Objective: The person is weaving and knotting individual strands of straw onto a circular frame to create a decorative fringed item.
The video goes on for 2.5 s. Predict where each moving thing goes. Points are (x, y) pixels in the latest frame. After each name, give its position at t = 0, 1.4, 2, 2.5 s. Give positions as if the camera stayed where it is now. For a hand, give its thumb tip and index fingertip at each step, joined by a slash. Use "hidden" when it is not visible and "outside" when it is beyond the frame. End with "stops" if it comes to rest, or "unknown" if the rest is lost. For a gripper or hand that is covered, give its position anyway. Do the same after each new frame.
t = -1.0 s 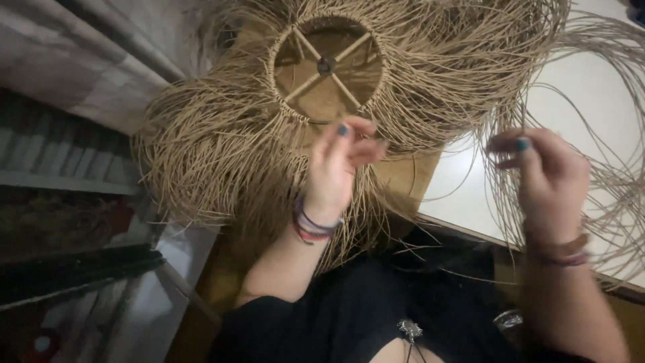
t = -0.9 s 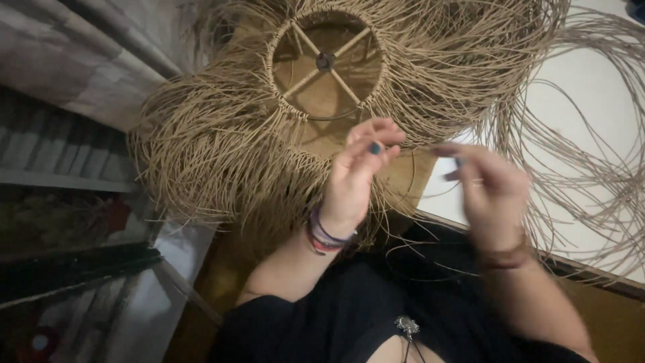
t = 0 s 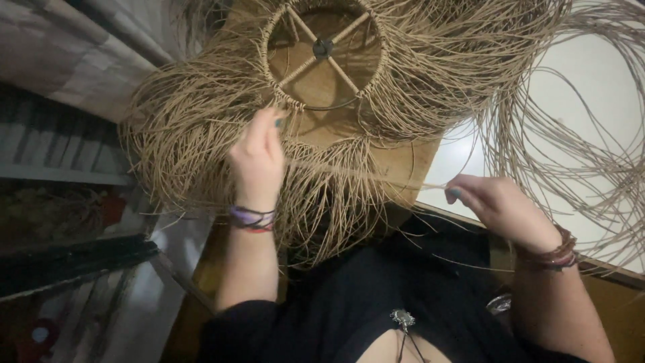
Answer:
single straw strand: (363, 175) (359, 185) (331, 105) (355, 127)
left hand: (274, 120)/(280, 110) (300, 187)/(310, 188) (336, 125)/(324, 92) (357, 181)/(373, 171)
right hand: (453, 194)/(450, 201) (415, 187)/(409, 197) (345, 95)/(345, 88) (369, 148)/(347, 139)

